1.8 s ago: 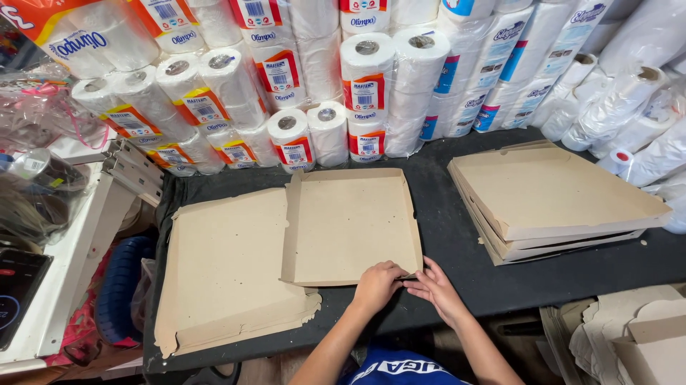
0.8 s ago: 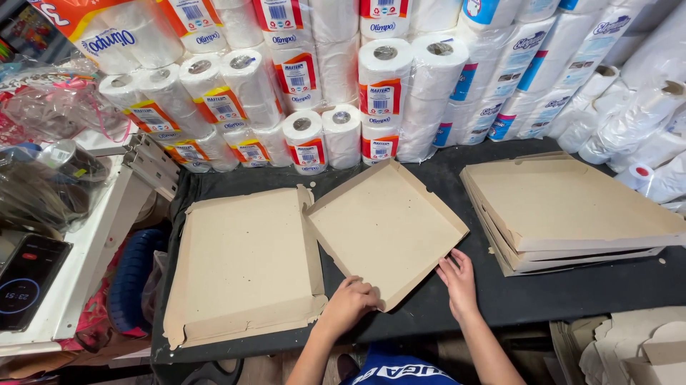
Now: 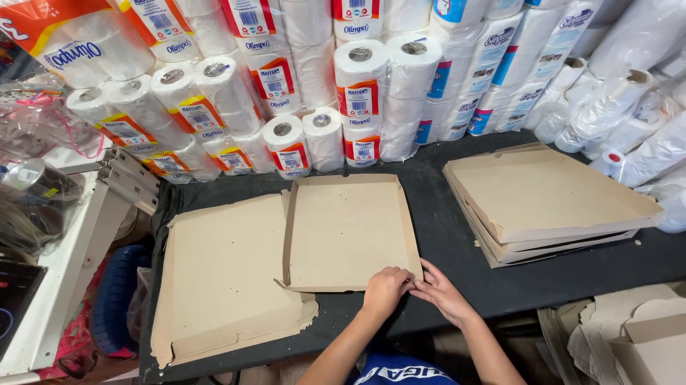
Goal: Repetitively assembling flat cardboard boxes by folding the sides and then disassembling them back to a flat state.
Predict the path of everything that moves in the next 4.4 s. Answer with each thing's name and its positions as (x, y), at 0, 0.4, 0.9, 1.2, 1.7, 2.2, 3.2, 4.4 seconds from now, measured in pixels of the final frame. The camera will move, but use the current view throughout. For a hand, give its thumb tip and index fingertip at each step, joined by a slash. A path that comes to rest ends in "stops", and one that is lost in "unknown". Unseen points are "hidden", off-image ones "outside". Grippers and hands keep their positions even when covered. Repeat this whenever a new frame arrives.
brown cardboard box tray: (349, 233) (350, 232) (349, 231) (349, 232) (348, 232) (357, 228) (376, 230) (335, 237)
left hand: (412, 284)/(408, 281) (403, 280)/(407, 283) (403, 279)/(407, 279) (411, 282)/(409, 278) (401, 284)/(408, 281) (387, 290)/(394, 278) (362, 306)/(365, 302) (397, 281)/(393, 285)
right hand: (416, 281)/(416, 258) (419, 276)/(420, 261) (416, 276)/(417, 261) (411, 280)/(414, 261) (403, 280)/(412, 262) (422, 265)/(422, 255) (445, 246)/(461, 235) (406, 278)/(405, 261)

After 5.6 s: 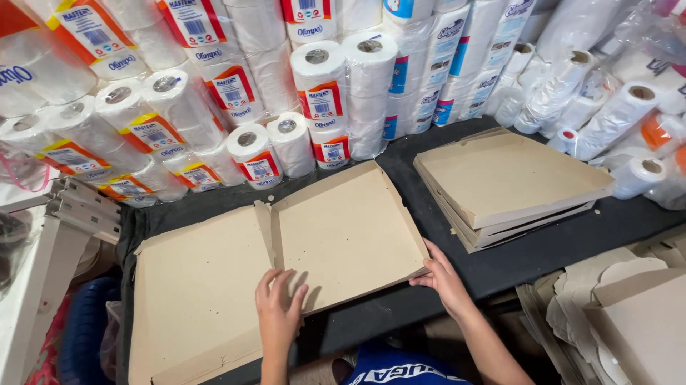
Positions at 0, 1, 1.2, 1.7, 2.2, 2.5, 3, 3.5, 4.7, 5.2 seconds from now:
brown cardboard box tray: (345, 234) (529, 196) (533, 194) (513, 180) (512, 175) (512, 176) (509, 175) (509, 169) stops
left hand: (306, 287)/(294, 272) (489, 252)/(477, 213) (512, 254)/(496, 210) (501, 231)/(475, 192) (490, 224)/(467, 187) (496, 233)/(472, 196) (507, 234)/(490, 195) (488, 240)/(455, 208) (491, 240)/(466, 216) (474, 247)/(456, 221)
right hand: (426, 259)/(419, 239) outside/(654, 183) outside/(668, 179) (638, 164)/(634, 164) (634, 161)/(631, 161) (642, 161)/(636, 154) (632, 156)/(621, 156) (609, 193)/(605, 187) (570, 200)/(591, 194) (550, 223)/(561, 219)

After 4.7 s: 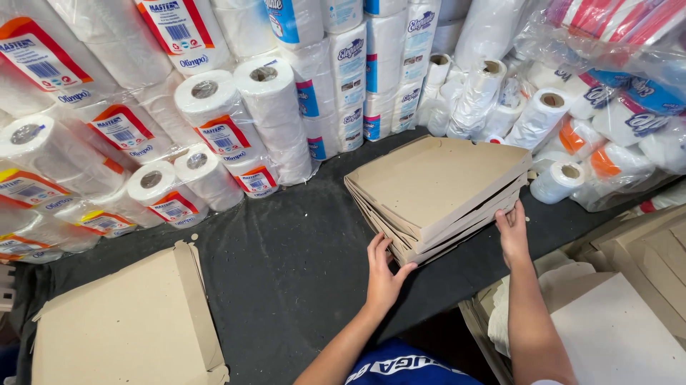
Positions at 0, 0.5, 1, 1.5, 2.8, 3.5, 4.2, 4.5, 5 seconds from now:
brown cardboard box tray: (125, 324) (125, 324) (125, 324) (125, 324) outside (44, 374) (192, 358) (219, 314) (246, 301)
left hand: (416, 264)/(392, 240) (401, 272)/(383, 245) (325, 298)/(310, 279) (214, 345)/(199, 335) outside outside (184, 375)/(134, 329) (218, 363)/(195, 326) (261, 367)/(256, 352)
right hand: (499, 209)/(519, 200) (483, 233)/(494, 227) (406, 274)/(414, 267) (285, 312)/(285, 301) (191, 347)/(210, 320) (205, 359)/(208, 305) (325, 276)/(336, 247) (341, 303)/(351, 263) (366, 336)/(363, 295)

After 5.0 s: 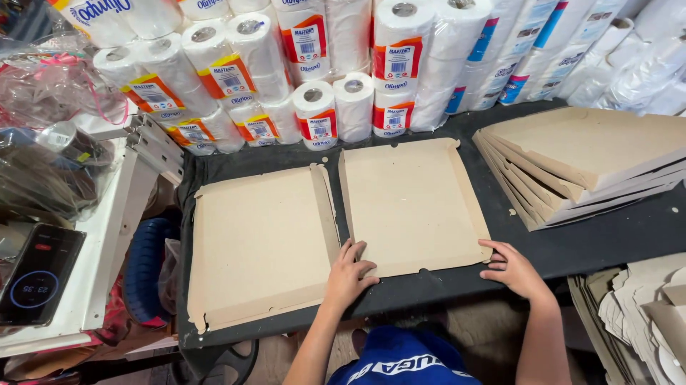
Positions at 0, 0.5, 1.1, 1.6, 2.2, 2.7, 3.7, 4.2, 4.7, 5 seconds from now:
brown cardboard box tray: (411, 206) (412, 197) (407, 197) (414, 205) (385, 219) (379, 214) (408, 212) (410, 218) (380, 218) (382, 213)
left hand: (378, 280)/(374, 267) (383, 262)/(380, 263) (392, 265)/(389, 266) (397, 283)/(402, 280) (446, 284)/(445, 282) (452, 270)/(451, 264) (398, 297)/(398, 283) (416, 297)/(419, 298) (436, 284)/(441, 278) (437, 266)/(437, 268)
right hand: (480, 279)/(481, 242) (482, 239)/(484, 237) (481, 233)/(483, 224) (500, 219)/(505, 211) (455, 234)/(453, 216) (458, 260)/(450, 238) (500, 216)/(495, 214) (478, 224)/(483, 223) (450, 259)/(446, 238) (454, 266)/(454, 231)

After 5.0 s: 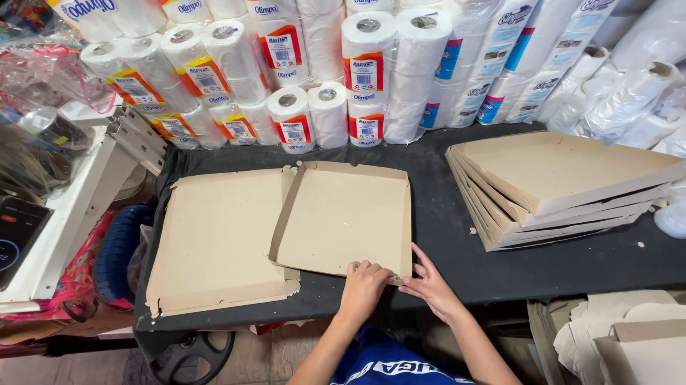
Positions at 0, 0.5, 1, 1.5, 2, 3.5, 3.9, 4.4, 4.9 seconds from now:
brown cardboard box tray: (344, 219) (343, 217) (344, 215) (344, 213) (354, 214) (359, 223) (353, 217) (351, 216) (363, 216)
left hand: (391, 277)/(391, 279) (388, 276)/(395, 272) (390, 272)/(394, 268) (392, 271)/(396, 268) (386, 276)/(391, 262) (393, 299)/(400, 296) (399, 284)/(398, 279) (394, 282)/(386, 280) (317, 265)/(318, 261)
right hand: (403, 278)/(412, 244) (399, 273)/(410, 243) (404, 267)/(409, 246) (395, 271)/(409, 245) (415, 258)/(416, 245) (420, 256)/(422, 240) (404, 280)/(409, 252) (398, 270)/(409, 246) (427, 259)/(428, 237)

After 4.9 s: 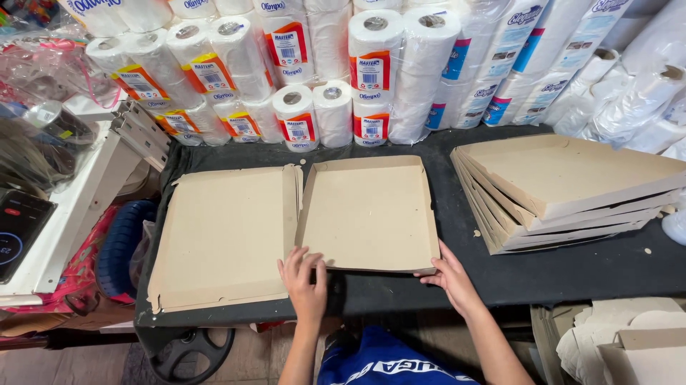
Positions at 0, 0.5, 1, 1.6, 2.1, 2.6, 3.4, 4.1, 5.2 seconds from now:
brown cardboard box tray: (368, 215) (381, 208) (460, 181) (644, 168) (636, 168) (586, 159) (588, 154) (568, 156) (568, 156)
left hand: (321, 263)/(322, 259) (307, 266)/(299, 245) (359, 246)/(351, 211) (501, 197)/(507, 180) (557, 234)/(555, 191) (534, 198)/(528, 177) (545, 197)/(528, 162) (360, 235)/(352, 216) (186, 279)/(162, 277)
right hand: (431, 259)/(432, 237) (464, 250)/(462, 226) (587, 243)/(566, 210) outside outside (669, 161)/outside (673, 166)/outside (469, 205)/(476, 196) (289, 257)/(295, 242)

